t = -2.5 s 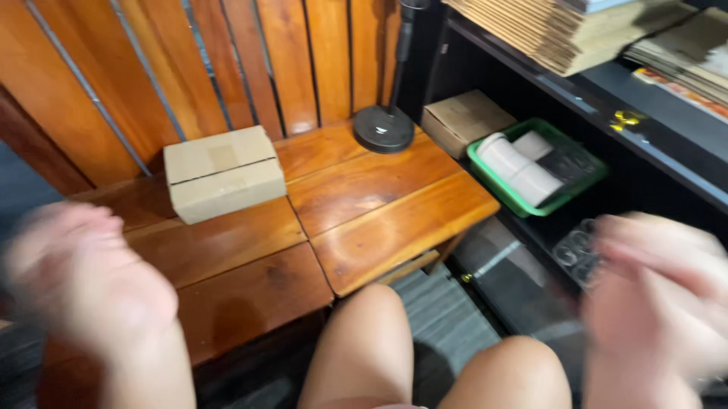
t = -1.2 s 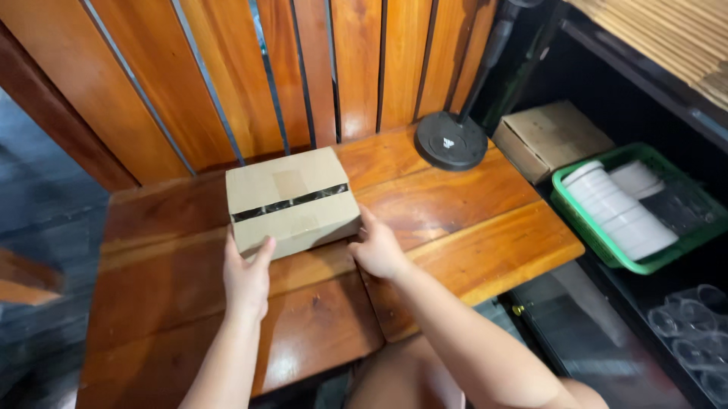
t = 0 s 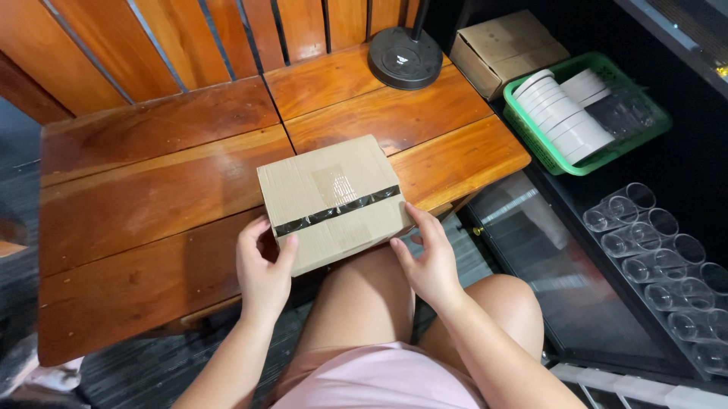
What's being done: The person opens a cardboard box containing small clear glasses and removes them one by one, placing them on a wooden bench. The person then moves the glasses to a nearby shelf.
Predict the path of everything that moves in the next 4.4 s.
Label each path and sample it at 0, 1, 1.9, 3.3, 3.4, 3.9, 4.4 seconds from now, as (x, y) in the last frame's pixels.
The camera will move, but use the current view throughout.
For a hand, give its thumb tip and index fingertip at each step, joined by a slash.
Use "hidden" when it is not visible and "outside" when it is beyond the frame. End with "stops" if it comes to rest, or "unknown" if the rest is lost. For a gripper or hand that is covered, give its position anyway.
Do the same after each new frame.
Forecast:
left hand: (296, 243)/(268, 226) (263, 157)/(256, 156) (301, 281)/(277, 252) (284, 263)/(285, 243) (283, 261)/(283, 244) (286, 286)/(282, 268) (277, 348)/(301, 352)
right hand: (393, 247)/(408, 210) (403, 242)/(409, 213) (399, 232)/(404, 208) (414, 216)/(408, 213) (407, 224)/(405, 217) (414, 230)/(409, 226) (430, 274)/(445, 289)

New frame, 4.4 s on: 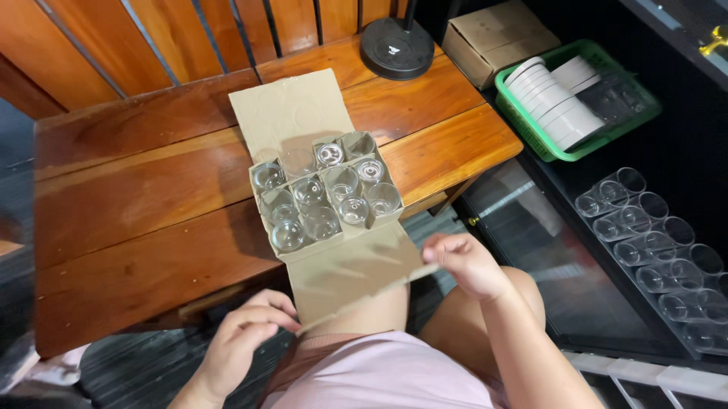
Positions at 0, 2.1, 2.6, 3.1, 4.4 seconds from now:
small clear glass: (384, 199) (384, 199) (384, 199) (385, 198) (417, 145)
left hand: (275, 335)/(299, 339) (331, 286)/(322, 293) (373, 220)/(370, 200) (376, 224)/(369, 198) (409, 181)/(411, 134)
right hand: (426, 262)/(441, 275) (539, 368)/(567, 374) (410, 218)/(403, 192) (397, 222)/(393, 188) (417, 170)/(429, 131)

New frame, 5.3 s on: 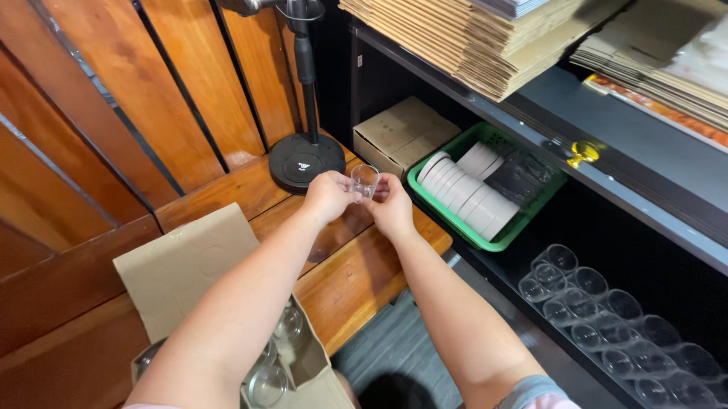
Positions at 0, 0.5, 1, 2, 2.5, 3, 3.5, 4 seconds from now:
small clear glass: (364, 183) (359, 172) stops
left hand: (370, 204)/(359, 188) (375, 188)/(361, 178) (370, 189)/(351, 177) (266, 394)/(256, 372) (266, 396)/(255, 372) (270, 394)/(257, 373) (272, 395)/(256, 374) (257, 394)/(259, 372)
right hand: (354, 204)/(373, 180) (352, 189)/(368, 168) (353, 191)/(369, 168) (308, 383)/(307, 357) outside/(282, 365) outside/(281, 364) outside/(280, 362) outside/(278, 359)

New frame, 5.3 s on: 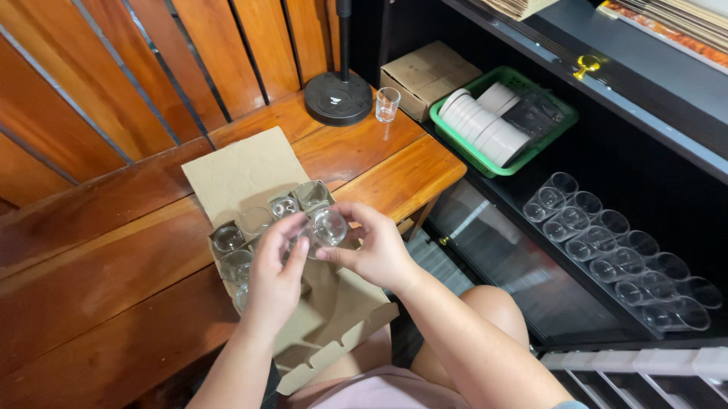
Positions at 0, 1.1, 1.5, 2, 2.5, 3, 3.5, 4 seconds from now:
small clear glass: (324, 227) (354, 200) (368, 140) (367, 114) stops
left hand: (306, 247)/(301, 219) (359, 225)/(340, 198) (377, 157)/(362, 138) (371, 127)/(363, 113) (371, 123)/(363, 109) (368, 127)/(350, 110) unknown
right hand: (318, 262)/(329, 220) (354, 222)/(372, 192) (365, 160)/(383, 138) (358, 128)/(376, 110) (359, 122)/(379, 107) (371, 128)/(385, 122) (350, 189)/(356, 182) (359, 200)/(362, 195)

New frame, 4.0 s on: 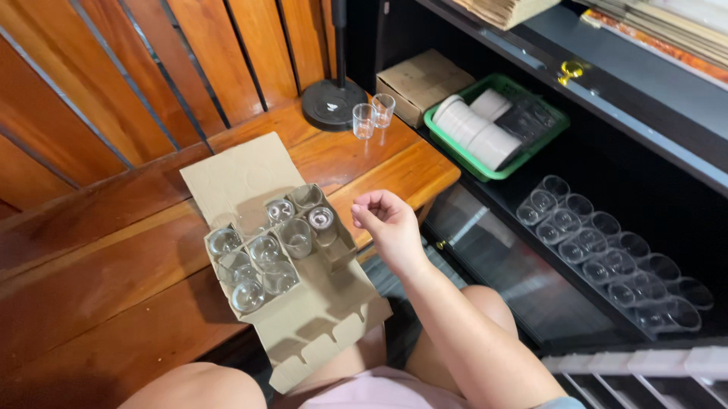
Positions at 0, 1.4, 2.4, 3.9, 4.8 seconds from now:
small clear glass: (279, 278) (278, 281) (279, 279) (279, 252) (341, 133)
left hand: (490, 46)/(465, 86) (266, 310)/(263, 290) (271, 308)/(265, 283) (272, 280)/(266, 247) (352, 151)/(339, 125)
right hand: (353, 214)/(357, 209) (300, 294)/(288, 268) (300, 294)/(288, 265) (292, 273)/(288, 239) (339, 152)/(356, 129)

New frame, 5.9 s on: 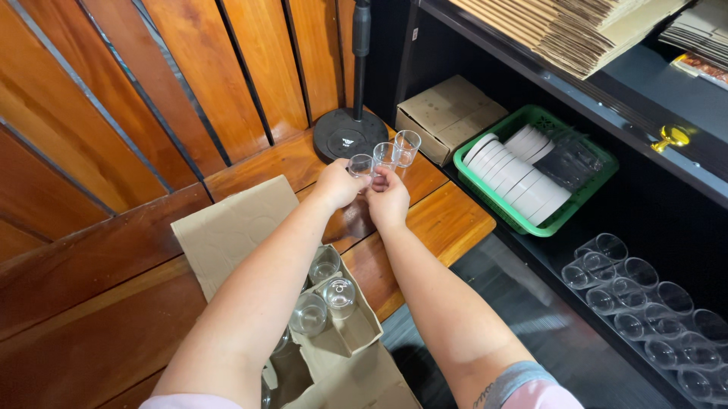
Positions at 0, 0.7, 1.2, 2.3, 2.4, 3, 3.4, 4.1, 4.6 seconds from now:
small clear glass: (247, 399) (247, 399) (248, 397) (250, 386) (251, 384) (249, 387) (238, 381) (311, 288) (334, 212)
left hand: (381, 184)/(361, 166) (327, 264)/(324, 233) outside outside/(232, 390) outside/(233, 390) outside/(229, 389) (242, 408)/(221, 368) (336, 314)/(303, 281) (346, 243)/(322, 205)
right hand: (361, 189)/(374, 169) (372, 220)/(377, 212) (285, 389)/(277, 366) outside/(261, 377) outside/(264, 377) outside/(258, 387) outside/(239, 370) (307, 338)/(331, 283) (336, 240)/(353, 216)

